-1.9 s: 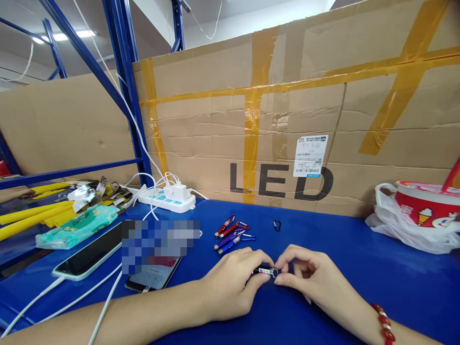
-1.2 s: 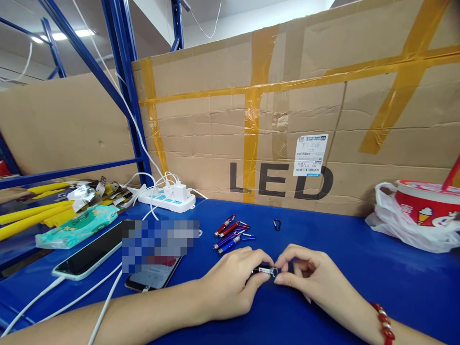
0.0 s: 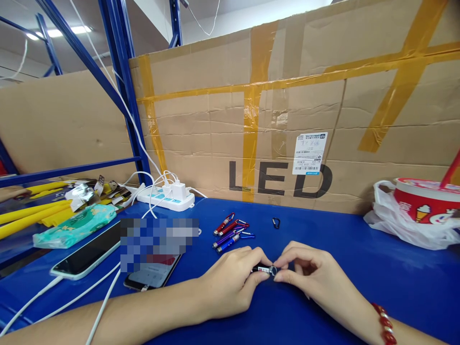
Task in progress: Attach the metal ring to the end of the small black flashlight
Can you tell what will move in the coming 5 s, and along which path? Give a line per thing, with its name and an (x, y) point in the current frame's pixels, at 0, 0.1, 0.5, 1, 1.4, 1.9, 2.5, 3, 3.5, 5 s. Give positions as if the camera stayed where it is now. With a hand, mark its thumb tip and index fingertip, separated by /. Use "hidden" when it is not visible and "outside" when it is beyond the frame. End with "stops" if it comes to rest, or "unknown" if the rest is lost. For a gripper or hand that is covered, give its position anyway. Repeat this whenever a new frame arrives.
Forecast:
small black flashlight: (260, 270) (261, 271) (260, 273) (260, 264) (261, 266) (261, 275) (255, 257) (264, 275) stops
small metal ring: (274, 271) (274, 272) (272, 274) (270, 264) (270, 266) (272, 276) (266, 257) (274, 276) (273, 273) (276, 274)
left hand: (264, 272)/(273, 273) (264, 273)/(273, 276) (265, 278)/(272, 279) (263, 267)/(273, 273) (263, 270)/(273, 276) (265, 276)/(270, 282) (258, 259)/(268, 262) (267, 276)/(272, 289) (267, 275)/(274, 285) (267, 275)/(275, 281)
right hand: (271, 271)/(274, 274) (270, 272)/(274, 275) (267, 269)/(280, 285) (267, 265)/(279, 289) (268, 267)/(272, 270) (270, 271)/(276, 283) (268, 268)/(268, 264) (271, 274)/(275, 277) (267, 275)/(276, 281) (274, 267)/(282, 290)

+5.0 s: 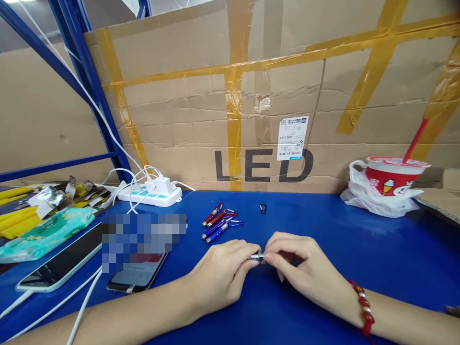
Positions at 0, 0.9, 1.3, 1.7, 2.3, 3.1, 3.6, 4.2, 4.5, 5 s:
right hand: (259, 251)/(267, 271) (256, 250)/(269, 281) (255, 247)/(269, 277) (253, 254)/(272, 283) (258, 249)/(256, 252) (256, 258)/(251, 256) (256, 255)/(256, 258) (255, 254)/(261, 265) (253, 252)/(265, 266) (256, 251)/(265, 260)

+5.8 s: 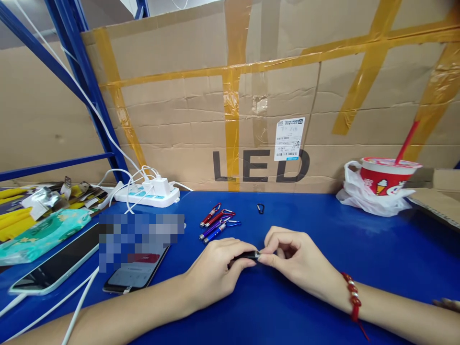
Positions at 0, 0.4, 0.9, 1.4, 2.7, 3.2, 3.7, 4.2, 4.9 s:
small black flashlight: (247, 255) (246, 255) (248, 257) (249, 256) (245, 256) (247, 260) (242, 246) (245, 251) (251, 261)
small metal ring: (257, 255) (257, 254) (260, 255) hidden (257, 255) (257, 256) (253, 245) (257, 251) (259, 254)
left hand: (252, 258)/(262, 256) (252, 258)/(263, 252) (252, 259)/(254, 266) (252, 257)/(268, 257) (251, 257)/(254, 261) (251, 261)/(254, 271) (249, 248)/(257, 247) (251, 254)/(258, 256) (252, 259)/(259, 271)
right hand: (254, 255)/(268, 264) (253, 255)/(266, 262) (252, 262)/(265, 262) (253, 260)/(267, 267) (258, 252)/(262, 261) (254, 259)/(263, 271) (255, 254)/(256, 245) (257, 255)/(259, 252) (255, 267)/(261, 270)

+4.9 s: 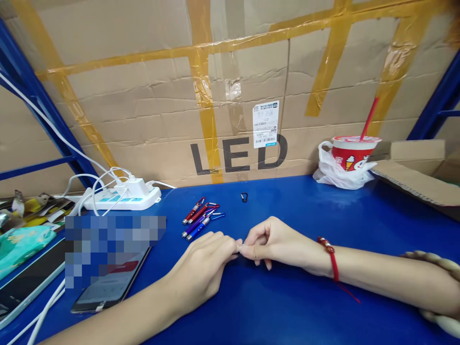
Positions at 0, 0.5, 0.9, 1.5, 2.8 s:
small black flashlight: (231, 252) (232, 242) (235, 249) (223, 238) (227, 242)
small metal ring: (239, 244) (242, 241) (243, 247) (234, 235) (239, 241)
left hand: (233, 250)/(240, 261) (235, 248)/(247, 242) (235, 250)/(247, 250) (227, 237)/(239, 237) (230, 244)/(242, 239)
right hand: (235, 258)/(242, 259) (240, 250)/(245, 253) (237, 257)/(249, 256) (233, 242)/(236, 230) (234, 245)/(246, 252)

